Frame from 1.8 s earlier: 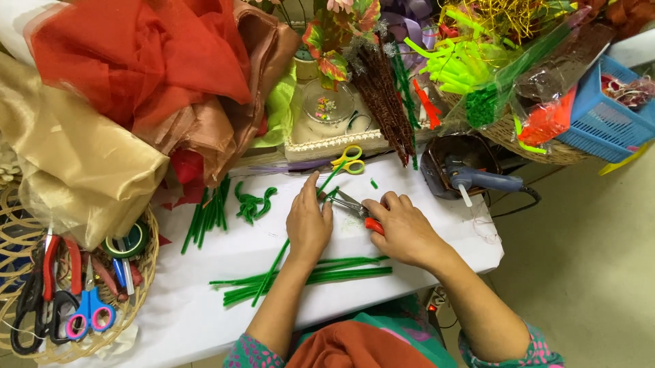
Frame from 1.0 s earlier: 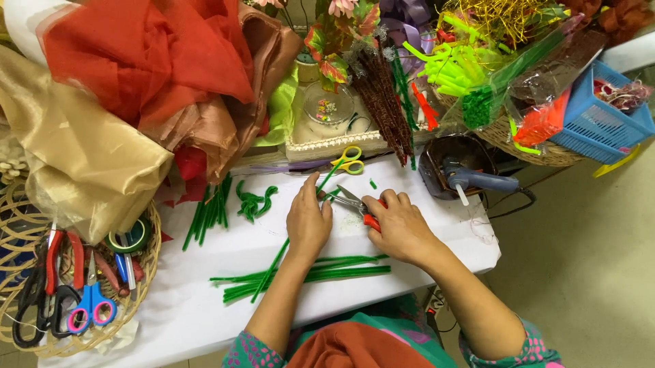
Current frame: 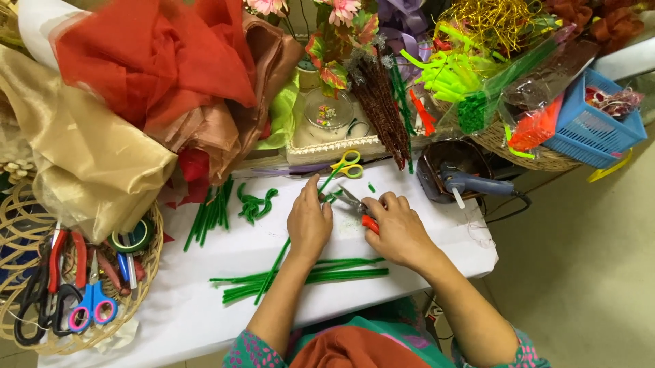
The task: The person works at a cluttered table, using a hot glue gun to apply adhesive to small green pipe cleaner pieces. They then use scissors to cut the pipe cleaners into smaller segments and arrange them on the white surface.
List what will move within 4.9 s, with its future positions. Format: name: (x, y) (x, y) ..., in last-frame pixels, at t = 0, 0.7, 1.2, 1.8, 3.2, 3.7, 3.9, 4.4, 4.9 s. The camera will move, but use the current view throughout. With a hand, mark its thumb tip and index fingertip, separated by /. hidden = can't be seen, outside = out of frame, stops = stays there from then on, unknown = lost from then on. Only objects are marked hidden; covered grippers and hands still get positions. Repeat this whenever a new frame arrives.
red-handled metal snips: (365, 212) (362, 212) (381, 225) (370, 233) (361, 230) stops
long green pipe cleaner: (289, 241) (260, 236) (296, 246) (308, 268) (316, 274) (316, 274) stops
left hand: (325, 206)/(317, 176) (302, 199)/(311, 182) (309, 229)/(317, 213) (315, 242)/(327, 219) (327, 244)/(335, 222) (329, 239)/(338, 221) (331, 237)/(341, 222) stops
right hand: (372, 230)/(366, 202) (374, 233)/(361, 200) (384, 247)/(378, 221) (373, 256)/(370, 225) (365, 249)/(359, 220) (365, 247)/(358, 221) (367, 248)/(360, 226) stops

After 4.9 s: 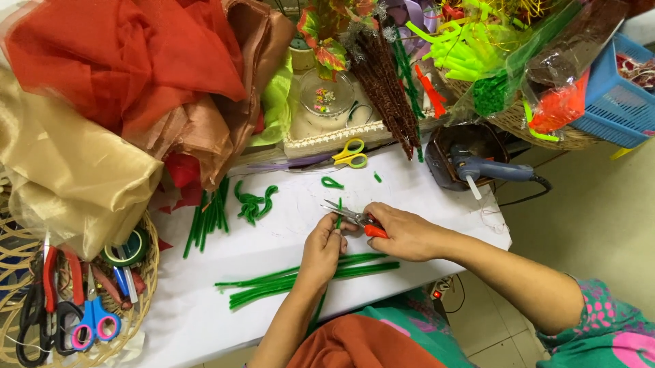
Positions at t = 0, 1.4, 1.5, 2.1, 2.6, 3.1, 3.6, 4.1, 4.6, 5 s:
red-handled metal snips: (366, 222) (366, 222) (367, 215) (387, 200) (400, 184) (392, 192) stops
blue-gray hot glue gun: (480, 168) (480, 168) (480, 168) (480, 168) (480, 168) (480, 168) (480, 168) (472, 164) (487, 162) (504, 189)
long green pipe cleaner: (329, 272) (328, 279) (328, 279) (299, 269) (282, 247) stops
green pipe cleaner loop: (332, 183) (332, 183) (332, 183) (332, 183) (332, 183) (332, 183) (334, 184) (334, 187) (334, 189) (340, 194)
left hand: (336, 233)/(349, 216) (339, 221)/(350, 213) (339, 221)/(350, 212) (309, 221)/(318, 200) (345, 229)/(353, 218) (358, 229)/(359, 213) (326, 200)/(330, 176) (335, 198)/(340, 194) (337, 204)/(326, 197) (326, 205)/(326, 203)
right hand: (371, 244)/(367, 223) (373, 241)/(370, 224) (372, 235)/(370, 219) (390, 228)/(390, 188) (387, 203)/(412, 167) (391, 215)/(394, 195) (519, 195)/(515, 186) (489, 176)/(481, 151) (502, 183)/(495, 156) (508, 206)/(510, 178)

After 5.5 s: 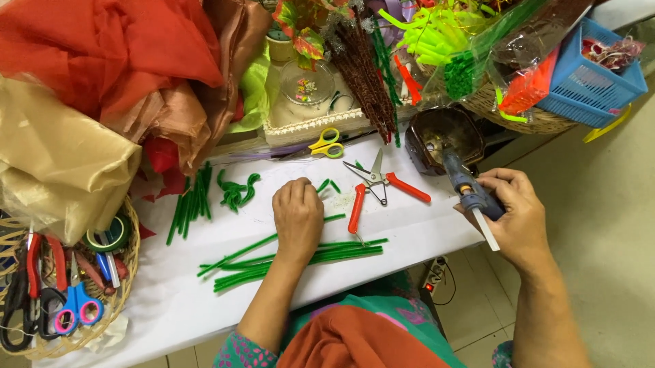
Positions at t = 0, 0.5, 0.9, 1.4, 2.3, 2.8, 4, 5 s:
blue-gray hot glue gun: (468, 189) (461, 191) (461, 193) (520, 189) (450, 219) (386, 203) (381, 210) (407, 193)
long green pipe cleaner: (270, 238) (270, 238) (270, 238) (270, 238) (267, 236) (273, 249) (275, 247) (293, 248)
green pipe cleaner loop: (322, 186) (342, 198) (341, 198) (341, 199) (337, 193) (341, 199) (338, 198) (335, 198)
short green pipe cleaner segment: (336, 187) (336, 187) (334, 183) (316, 178) stops
left hand: (308, 192)/(312, 192) (331, 199)/(329, 195) (322, 184)/(323, 183) (332, 208)/(329, 205) (325, 201)/(327, 203) (324, 212)/(322, 197) (327, 207)/(326, 208) (366, 229)/(356, 210)
right hand: (458, 209)/(475, 184) (450, 209)/(467, 187) (449, 211)/(465, 188) (501, 205)/(520, 187) (431, 240)/(441, 229) (381, 223)/(387, 209) (377, 226)/(383, 221) (393, 212)/(399, 200)

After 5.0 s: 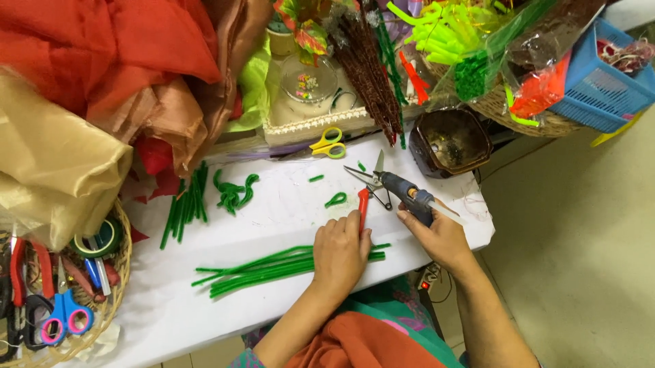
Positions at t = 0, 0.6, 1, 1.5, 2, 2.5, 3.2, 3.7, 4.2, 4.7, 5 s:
blue-gray hot glue gun: (410, 195) (407, 192) (401, 198) (397, 208) (400, 214) (416, 201) (413, 210) (383, 210) (379, 216) stops
left hand: (367, 232)/(357, 213) (339, 215)/(332, 198) (330, 209)/(329, 212) (326, 211)/(327, 215) (328, 211)/(328, 214) (330, 213)/(330, 212) (325, 210)/(325, 213) stops
right hand: (396, 216)/(402, 203) (394, 216)/(403, 203) (392, 215)/(398, 203) (390, 225)/(395, 218) (392, 229)/(396, 224) (404, 218)/(406, 219) (394, 227)/(400, 225) (376, 229)/(384, 218) (371, 229)/(382, 225) stops

